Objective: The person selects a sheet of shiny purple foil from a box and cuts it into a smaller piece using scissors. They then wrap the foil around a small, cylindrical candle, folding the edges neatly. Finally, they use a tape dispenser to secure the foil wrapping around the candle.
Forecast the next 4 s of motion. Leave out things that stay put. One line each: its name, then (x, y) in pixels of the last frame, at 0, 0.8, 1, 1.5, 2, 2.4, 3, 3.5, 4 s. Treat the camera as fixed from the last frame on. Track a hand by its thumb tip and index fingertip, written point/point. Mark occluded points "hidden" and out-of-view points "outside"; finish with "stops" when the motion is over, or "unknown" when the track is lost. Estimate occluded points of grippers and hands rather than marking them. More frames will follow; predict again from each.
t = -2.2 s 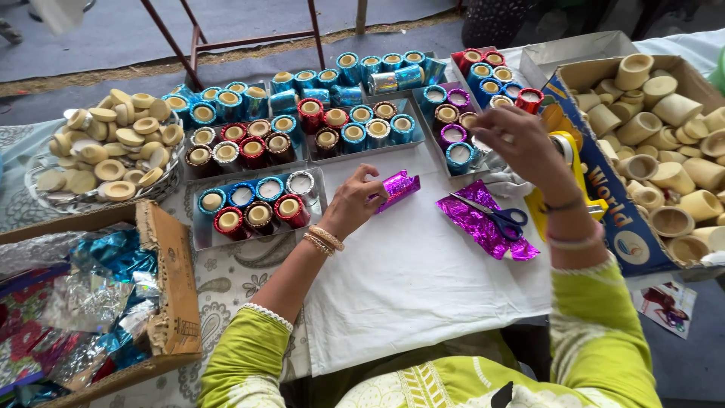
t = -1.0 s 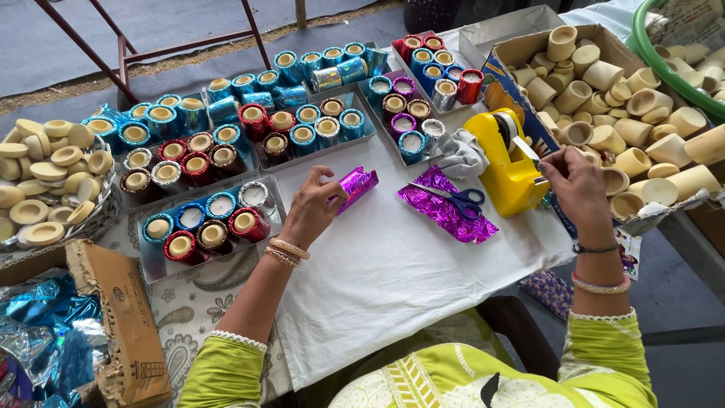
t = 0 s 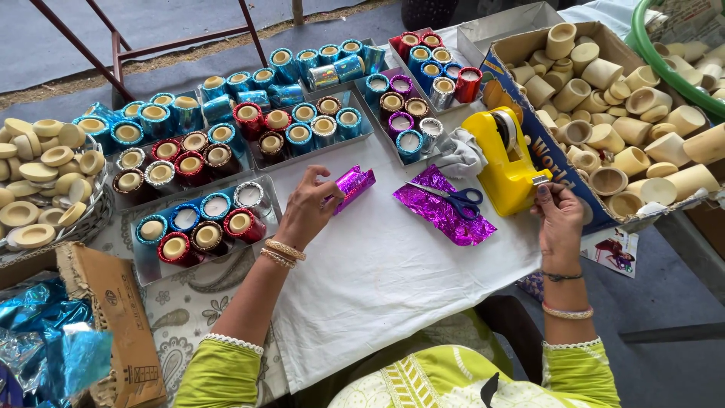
left hand: (339, 200)/(339, 195) (342, 198)/(340, 193) (341, 198)/(339, 192) (341, 198)/(340, 191) (343, 198)/(342, 186) (343, 199)/(340, 189) (338, 192)/(339, 186) (358, 202)/(340, 160) (358, 195)/(332, 158)
right hand: (543, 188)/(541, 186) (410, 192)/(409, 185) (361, 190)/(361, 184) (347, 190)/(348, 185) (349, 186)/(347, 175) (356, 190)/(349, 176) (362, 183)/(357, 162) (360, 196)/(352, 161) (355, 196)/(350, 146)

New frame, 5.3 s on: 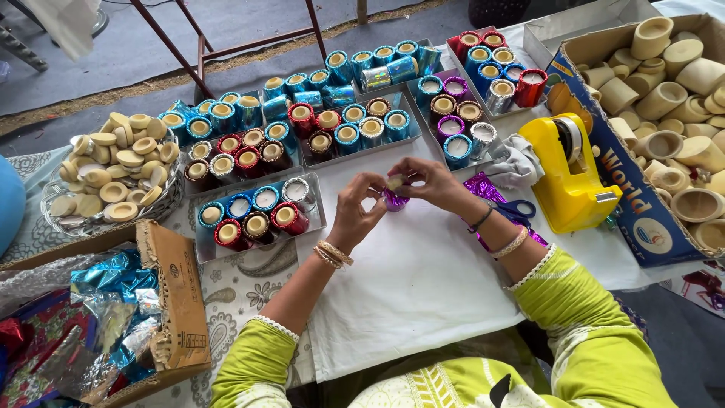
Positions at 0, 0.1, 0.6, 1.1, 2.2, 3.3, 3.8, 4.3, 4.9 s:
left hand: (384, 198)/(383, 182) (386, 199)/(383, 180) (389, 195)/(378, 170) (386, 198)/(389, 177) (385, 195)/(390, 179) (390, 188)/(390, 173) (386, 187)/(375, 181) (385, 182)/(396, 173) (389, 193)/(379, 185)

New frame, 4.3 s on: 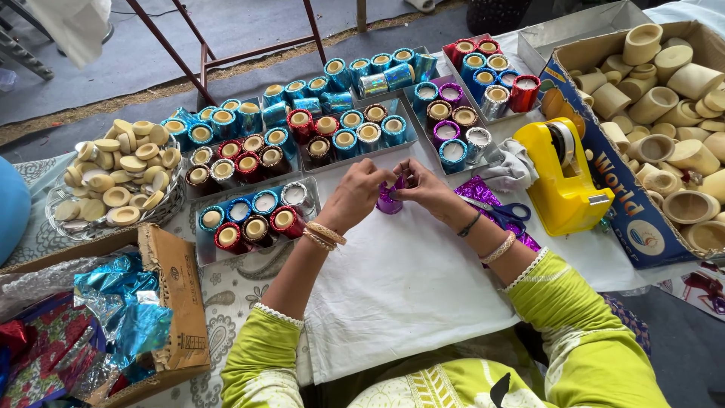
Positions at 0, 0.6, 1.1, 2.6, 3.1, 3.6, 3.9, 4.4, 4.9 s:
left hand: (379, 184)/(390, 176) (384, 195)/(374, 188) (385, 192)/(383, 189) (378, 213)/(391, 196) (375, 219)/(386, 189) (376, 227)/(392, 185) (367, 216)/(389, 196) (371, 219)/(387, 198) (372, 220)/(387, 198)
right hand: (392, 193)/(394, 174) (392, 194)/(393, 172) (393, 195)/(394, 173) (394, 193)/(396, 172) (405, 200)/(386, 171) (413, 192)/(395, 167) (409, 176)/(400, 162) (394, 183)/(385, 177) (394, 187)/(393, 180)

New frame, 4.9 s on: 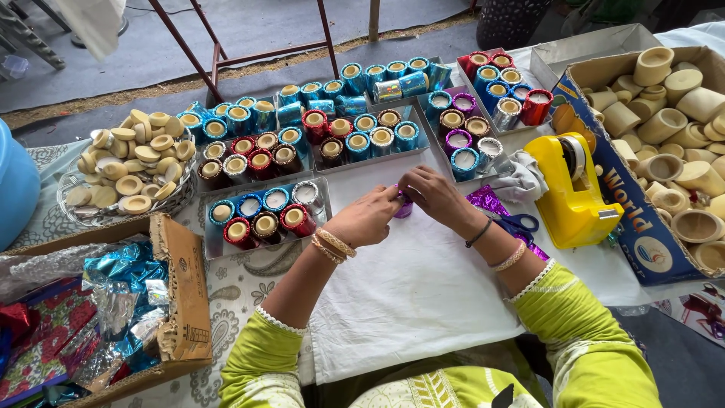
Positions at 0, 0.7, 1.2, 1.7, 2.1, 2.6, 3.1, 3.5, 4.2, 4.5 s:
purple foil-wrapped candle: (403, 205) (399, 202) (399, 202) (396, 194) (400, 195) (392, 182) (381, 178) (381, 180) (380, 178) (385, 180)
piece of clear tape: hidden hidden hidden hidden hidden hidden hidden (574, 180) (596, 210) (605, 220)
left hand: (382, 226)/(398, 204) (382, 212)/(393, 187) (403, 211)/(394, 191) (406, 200)/(396, 182) (403, 202)/(401, 182) (395, 195)/(392, 181) (386, 194)/(381, 179) (385, 192)/(381, 177) (385, 192)/(381, 176) (390, 194)/(386, 181)
right hand: (405, 194)/(405, 186) (408, 204)/(402, 185) (406, 204)/(403, 190) (408, 192)/(402, 180) (410, 194)/(407, 173) (539, 165)/(550, 152) (582, 194)/(595, 197) (587, 191)/(597, 192) (601, 216)/(610, 214) (607, 223)/(614, 224)

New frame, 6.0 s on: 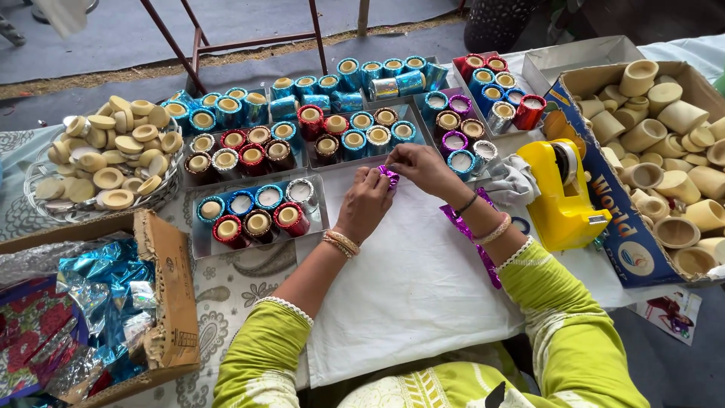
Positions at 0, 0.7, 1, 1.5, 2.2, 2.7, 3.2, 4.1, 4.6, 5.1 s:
purple foil-wrapped candle: (387, 178) (388, 176) (386, 177) (389, 180) (377, 163) (393, 170) (388, 182) stops
left hand: (391, 190)/(387, 181) (393, 190)/(388, 181) (392, 190)/(387, 172) (394, 192)/(386, 171) (365, 163)/(369, 146) (373, 174)/(380, 155) (373, 186)/(383, 158) (378, 181)/(384, 167) (376, 181)/(382, 170) (381, 182)/(380, 175)
right hand: (390, 165)/(392, 163) (382, 173)/(381, 162) (383, 174)/(387, 154) (390, 167)/(394, 156) (409, 153)/(394, 141) (400, 185)/(387, 150) (408, 176)/(397, 160) (387, 185)/(388, 177) (388, 178)/(393, 172) (390, 199)/(390, 177)

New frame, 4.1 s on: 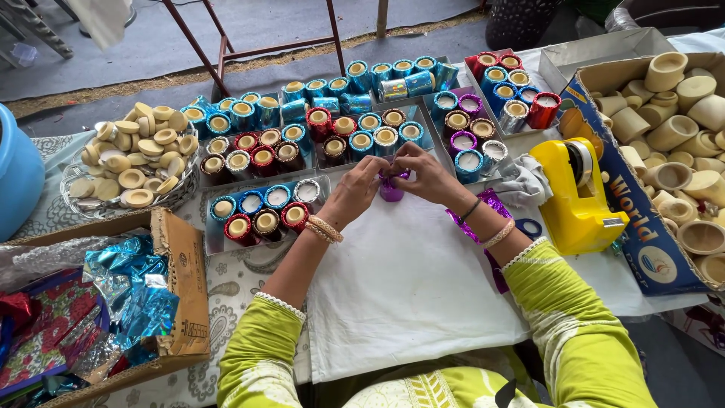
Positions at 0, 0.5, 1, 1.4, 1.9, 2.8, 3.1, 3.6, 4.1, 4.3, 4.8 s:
left hand: (381, 181)/(386, 167) (379, 181)/(384, 170) (384, 182)/(383, 175) (381, 179)/(380, 178) (380, 190)/(388, 177) (389, 183)/(388, 176) (389, 187)/(387, 178) (386, 183)/(386, 178) (366, 167)/(370, 163) (374, 177)/(375, 171) (380, 191)/(389, 184)
right hand: (391, 184)/(392, 177) (391, 178)/(397, 172) (393, 198)/(393, 177) (401, 192)/(392, 172) (389, 184)/(390, 175) (389, 179)/(390, 169) (397, 171)/(396, 165) (395, 197)/(395, 185) stops

